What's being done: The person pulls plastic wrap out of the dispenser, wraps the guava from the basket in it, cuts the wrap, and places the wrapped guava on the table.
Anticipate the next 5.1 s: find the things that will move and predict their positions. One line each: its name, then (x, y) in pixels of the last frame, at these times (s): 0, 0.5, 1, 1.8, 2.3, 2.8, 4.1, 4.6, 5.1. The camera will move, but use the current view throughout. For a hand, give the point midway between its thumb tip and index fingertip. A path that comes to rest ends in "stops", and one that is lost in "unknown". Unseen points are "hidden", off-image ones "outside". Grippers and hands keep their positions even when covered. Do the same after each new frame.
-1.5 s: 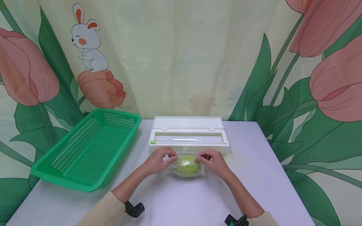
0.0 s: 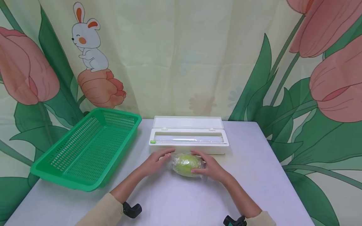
green guava: (188, 164) (195, 156) (188, 156) (185, 156) stops
clear plastic wrap sheet: (187, 164) (192, 155) (187, 155) (185, 156) (183, 155) (182, 155) (184, 154) stops
left hand: (175, 153) (173, 147) (181, 142) (186, 141) (183, 143) (181, 141) (186, 148) (183, 148) (186, 153)
right hand: (192, 162) (201, 155) (194, 155) (188, 156) (186, 156) (183, 155) (188, 155) (195, 151) (192, 154)

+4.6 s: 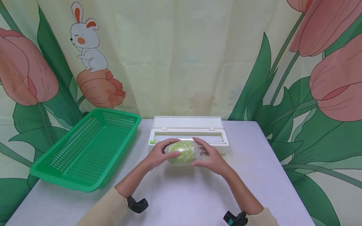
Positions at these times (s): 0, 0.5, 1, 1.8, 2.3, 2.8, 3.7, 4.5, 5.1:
left hand: (182, 147) (186, 153) (184, 150) (184, 143) (185, 142) (186, 142) (184, 141) stops
right hand: (194, 151) (191, 154) (195, 145) (189, 150) (186, 152) (189, 153) (190, 151) (192, 142) (193, 140)

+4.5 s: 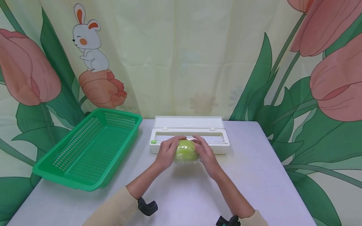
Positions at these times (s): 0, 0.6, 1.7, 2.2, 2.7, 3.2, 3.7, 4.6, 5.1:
green guava: (186, 151) (186, 152) (187, 152) (185, 153) (186, 155) (186, 155) (193, 155) (186, 155) (185, 159)
clear plastic wrap sheet: (186, 152) (186, 152) (187, 153) (185, 154) (186, 155) (186, 155) (193, 156) (186, 155) (185, 160)
left hand: (184, 139) (184, 139) (185, 141) (185, 139) (185, 145) (186, 145) (193, 147) (186, 155) (182, 159)
right hand: (193, 142) (193, 140) (195, 139) (192, 142) (194, 145) (196, 146) (202, 144) (194, 154) (193, 159)

